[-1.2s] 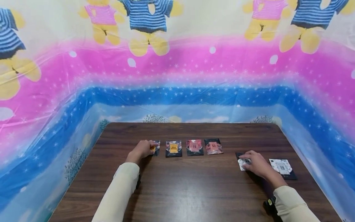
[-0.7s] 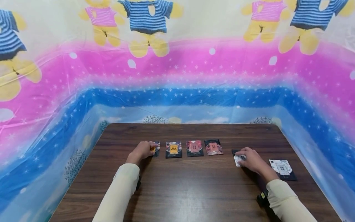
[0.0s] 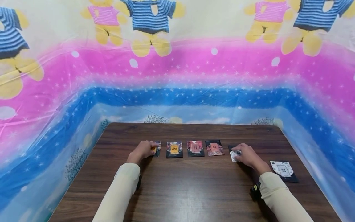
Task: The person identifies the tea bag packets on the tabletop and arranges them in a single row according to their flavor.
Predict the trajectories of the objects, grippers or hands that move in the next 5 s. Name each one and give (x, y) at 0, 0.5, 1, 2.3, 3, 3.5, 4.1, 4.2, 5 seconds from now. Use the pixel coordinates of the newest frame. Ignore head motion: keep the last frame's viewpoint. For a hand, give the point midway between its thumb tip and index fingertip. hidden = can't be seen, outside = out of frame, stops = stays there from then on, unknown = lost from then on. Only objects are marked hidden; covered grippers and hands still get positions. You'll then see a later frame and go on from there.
white and black tea packet with dark bottom: (284, 171) (284, 171) (284, 171) (284, 171) (284, 171) (284, 172) (282, 170) (281, 170) (271, 163)
right hand: (226, 151) (224, 148) (223, 146) (234, 150) (258, 162) (267, 165) (265, 165) (264, 164) (256, 157)

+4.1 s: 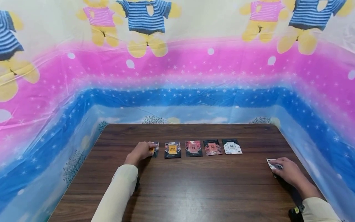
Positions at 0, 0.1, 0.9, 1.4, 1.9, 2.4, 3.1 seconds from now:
white and black tea packet with dark bottom: (280, 169) (278, 168) (269, 161) (264, 157) (257, 152) (254, 149) (251, 147)
right hand: (263, 163) (262, 162) (254, 156) (248, 152) (243, 148) (239, 145) (237, 143)

